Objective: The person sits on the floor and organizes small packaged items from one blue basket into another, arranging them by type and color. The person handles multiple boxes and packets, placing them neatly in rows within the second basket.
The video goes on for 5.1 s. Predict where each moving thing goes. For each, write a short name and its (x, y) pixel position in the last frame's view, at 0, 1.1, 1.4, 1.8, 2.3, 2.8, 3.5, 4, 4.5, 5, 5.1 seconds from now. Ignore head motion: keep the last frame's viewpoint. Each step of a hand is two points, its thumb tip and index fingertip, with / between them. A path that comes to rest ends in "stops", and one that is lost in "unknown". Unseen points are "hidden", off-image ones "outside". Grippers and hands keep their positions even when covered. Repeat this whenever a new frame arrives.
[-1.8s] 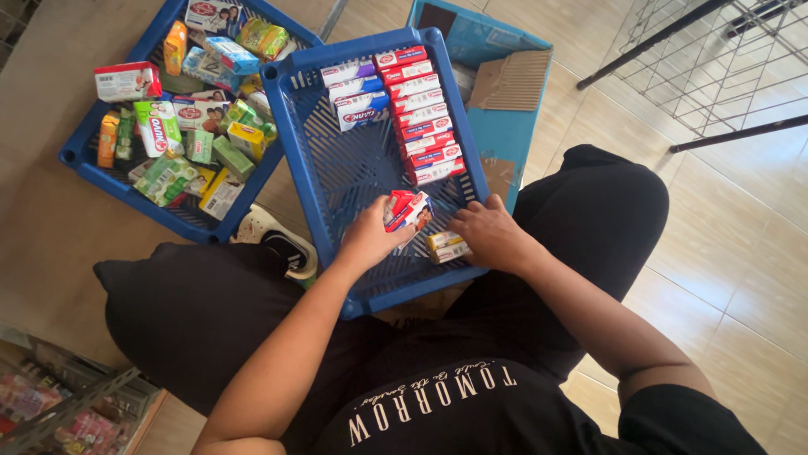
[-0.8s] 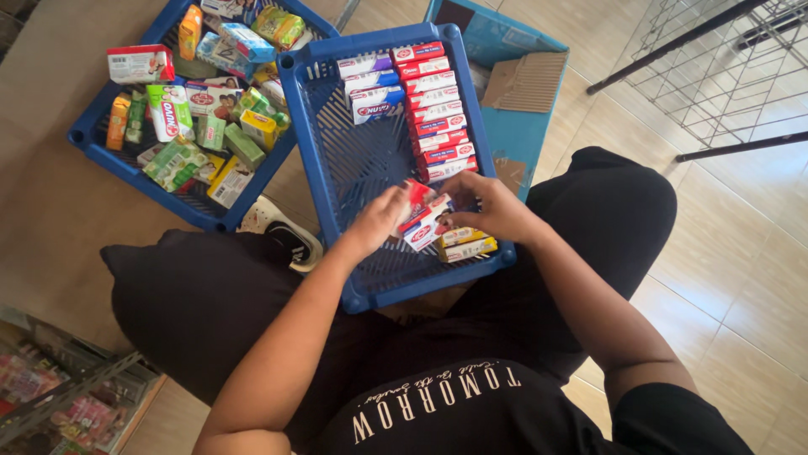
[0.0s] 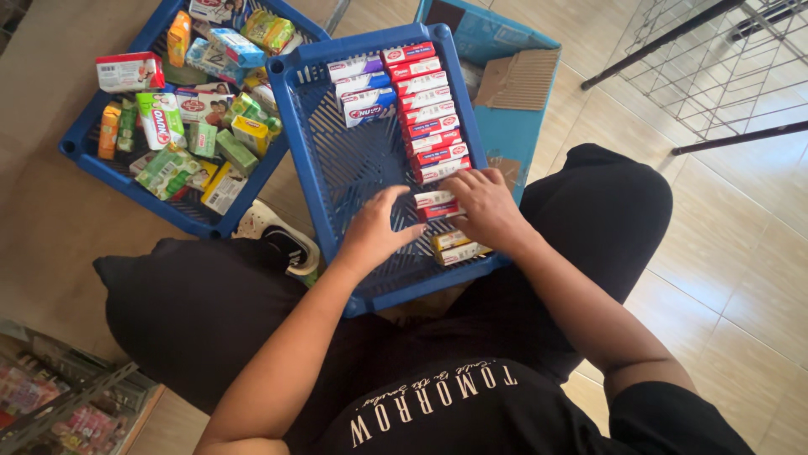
pair of red and white soap boxes: (437, 205) (427, 190) (410, 203) (442, 199) stops
red and white Nuvo soap pack: (129, 72) (129, 72) (129, 72) (129, 72) (73, 152) (110, 171) (329, 204) (451, 216) (454, 217) (457, 209) (458, 207)
left hand: (424, 231)/(404, 188) (416, 227)/(404, 192) (346, 220)/(333, 193) (205, 213)/(140, 200) (213, 220)/(144, 206) (217, 228)/(147, 216) (314, 203)/(309, 173) (413, 217)/(413, 197) (421, 212)/(434, 212) (433, 237)/(435, 223) (437, 247)/(439, 223)
right hand: (451, 222)/(442, 186) (432, 219)/(423, 185) (393, 223)/(382, 200) (246, 224)/(218, 207) (115, 171)/(81, 123) (145, 177)/(142, 155) (341, 222)/(323, 180) (468, 223)/(462, 205) (472, 226)/(464, 208) (474, 226)/(472, 204) (469, 226)/(462, 197)

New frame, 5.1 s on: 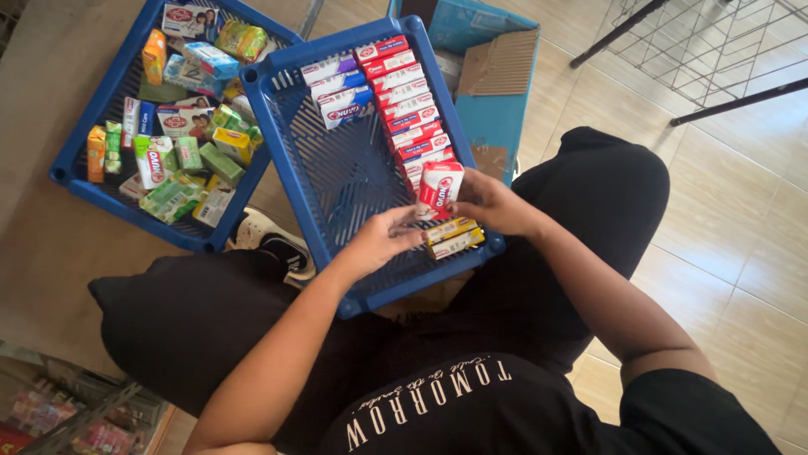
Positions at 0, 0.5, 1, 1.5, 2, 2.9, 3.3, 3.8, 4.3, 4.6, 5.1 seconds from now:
red and white Nuvo soap pack: (438, 191) (437, 207) (444, 194) (443, 214) (438, 213) stops
left hand: (421, 234)/(423, 208) (420, 226)/(419, 210) (426, 232)/(429, 210) (411, 233)/(416, 211) (417, 243)/(416, 213) (417, 234)/(410, 203) (415, 237)/(408, 203) (419, 239)/(410, 199) (407, 219)/(398, 185) (401, 209)/(390, 179) (232, 183)/(213, 158)
right hand: (450, 210)/(441, 180) (455, 213)/(449, 187) (461, 201)/(451, 181) (459, 226)/(442, 206) (450, 223)/(439, 204) (446, 189)/(440, 170) (440, 171)/(428, 156) (436, 168)/(426, 153) (426, 153)/(415, 134) (407, 157)/(399, 144) (396, 167)/(382, 158)

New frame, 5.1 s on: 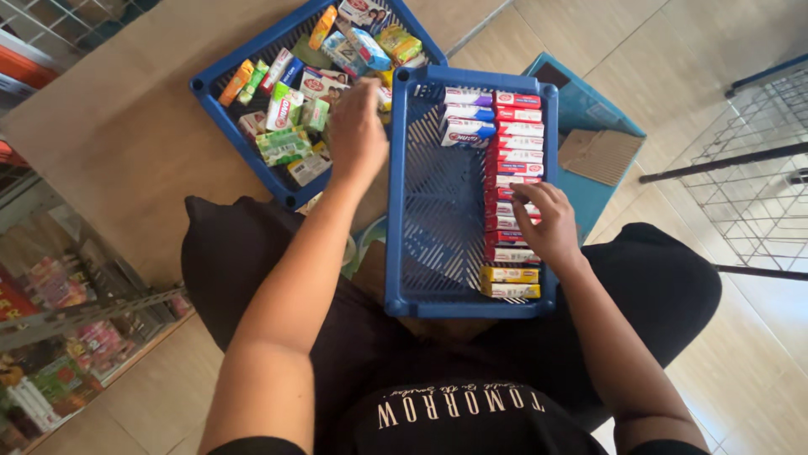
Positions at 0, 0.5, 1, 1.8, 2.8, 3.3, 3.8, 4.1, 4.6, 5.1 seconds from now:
yellow soap box: (360, 99) (357, 100) (517, 230) (519, 238) hidden hidden (524, 249) stops
left hand: (375, 119)/(379, 90) (348, 108)/(349, 95) (521, 231)/(533, 212) (489, 243)/(495, 235) (497, 218)/(496, 208) (501, 222)/(497, 211) (491, 199)/(488, 182) (458, 173)/(450, 148) (457, 185)/(447, 159) (438, 194)/(401, 144)
right hand: (517, 203)/(515, 188) (539, 196)/(541, 178) (542, 218)/(519, 215) (544, 257)/(549, 236) (497, 232)/(528, 193) (507, 222)/(527, 185) (510, 174)/(542, 138) (499, 179)/(531, 137) (499, 168)/(526, 129) (510, 148)/(538, 112)

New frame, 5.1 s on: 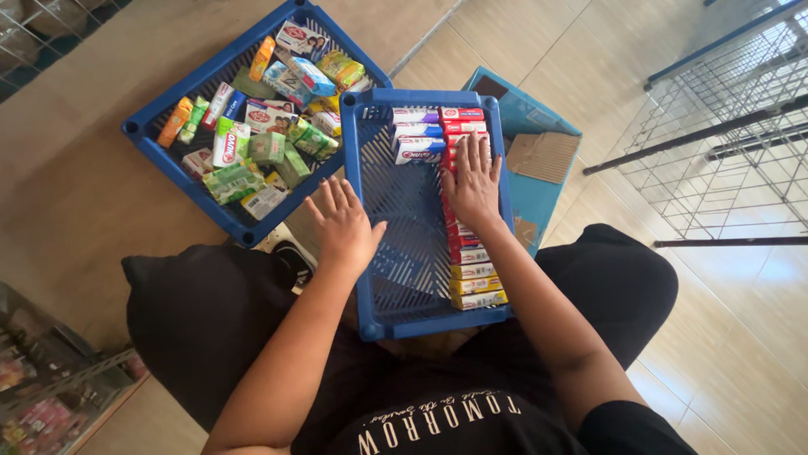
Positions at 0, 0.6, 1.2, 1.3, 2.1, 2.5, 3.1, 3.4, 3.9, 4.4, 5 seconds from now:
red Lifebuoy soap box: (270, 119) (270, 119) (270, 119) (270, 119) (270, 119) (270, 119) (270, 119) (270, 119) (270, 119) (277, 110) (382, 171)
blue Lifebuoy soap box: (278, 105) (278, 105) (278, 105) (278, 105) (278, 105) (278, 105) (278, 105) (278, 105) (278, 105) (326, 123) (387, 145)
right hand: (445, 174)/(465, 139) (439, 158)/(460, 122) (441, 160)/(456, 119) (440, 159)/(456, 119) (443, 187)/(465, 144) (443, 238)/(453, 184) (442, 241)/(444, 190) (437, 237)/(436, 190) (434, 234)/(428, 199) (435, 236)/(429, 203) (441, 237)/(448, 193)

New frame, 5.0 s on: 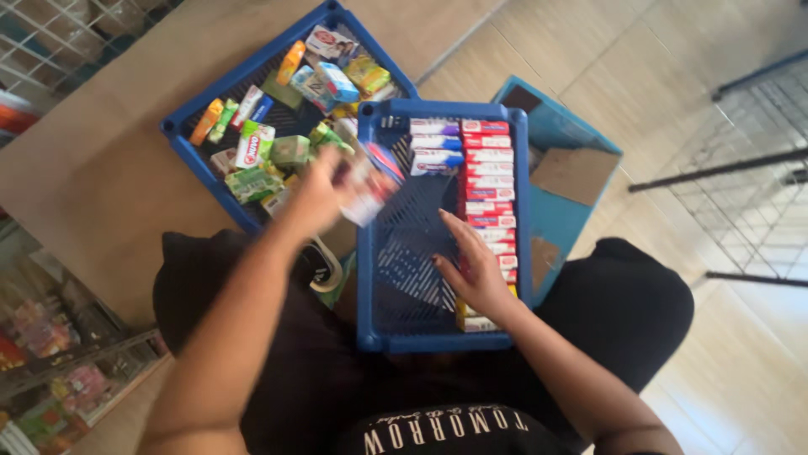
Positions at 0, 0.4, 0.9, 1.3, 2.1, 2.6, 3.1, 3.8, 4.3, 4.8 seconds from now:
red Lifebuoy soap box: (366, 192) (444, 272) (451, 262) (453, 261) (454, 260) (454, 243) (448, 243) (452, 244) (506, 223) (565, 236)
blue Lifebuoy soap box: (384, 164) (455, 245) (444, 232) (443, 234) (447, 233) (441, 177) (436, 183) (451, 175) stops
left hand: (366, 188)/(353, 168) (433, 245)/(438, 240) (420, 229)/(437, 235) (419, 231)/(436, 236) (441, 250)/(433, 223) (447, 237)/(440, 234) (442, 235)/(436, 238) (435, 230)/(437, 236) (439, 227)/(442, 226) (481, 309)/(484, 269)
right hand: (437, 263)/(445, 216) (461, 262)/(457, 232) (458, 272)/(474, 220) (463, 272)/(478, 219) (472, 242)/(466, 223) (456, 184)/(450, 168) (449, 184)/(449, 169) (452, 257)/(448, 229) (508, 238)/(516, 216) (561, 251)/(563, 240)

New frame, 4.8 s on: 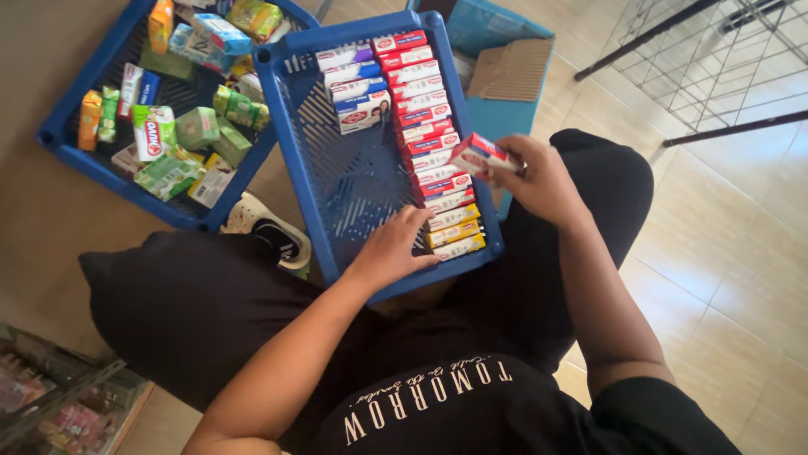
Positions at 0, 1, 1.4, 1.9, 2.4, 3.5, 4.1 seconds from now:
yellow soap box: (453, 217) (438, 218) (426, 228) (416, 239) (412, 239) (415, 228) (392, 200)
pair of yellow soap boxes: (457, 240) (447, 240) (433, 251) (421, 261) (417, 261) (417, 253) (398, 224)
red Lifebuoy soap box: (487, 159) (472, 208) (454, 218) (457, 228) (455, 224) (458, 207) (453, 206)
left hand: (438, 258)/(428, 217) (432, 261)/(419, 212) (425, 267)/(413, 224) (408, 276)/(398, 237) (405, 277)/(393, 237) (399, 273)/(398, 229) (386, 246)/(382, 199)
right hand: (493, 172)/(493, 158) (477, 218)/(482, 215) (463, 225)/(461, 216) (476, 235)/(466, 218) (468, 230)/(468, 215) (472, 224)/(467, 204) (467, 223)/(463, 203)

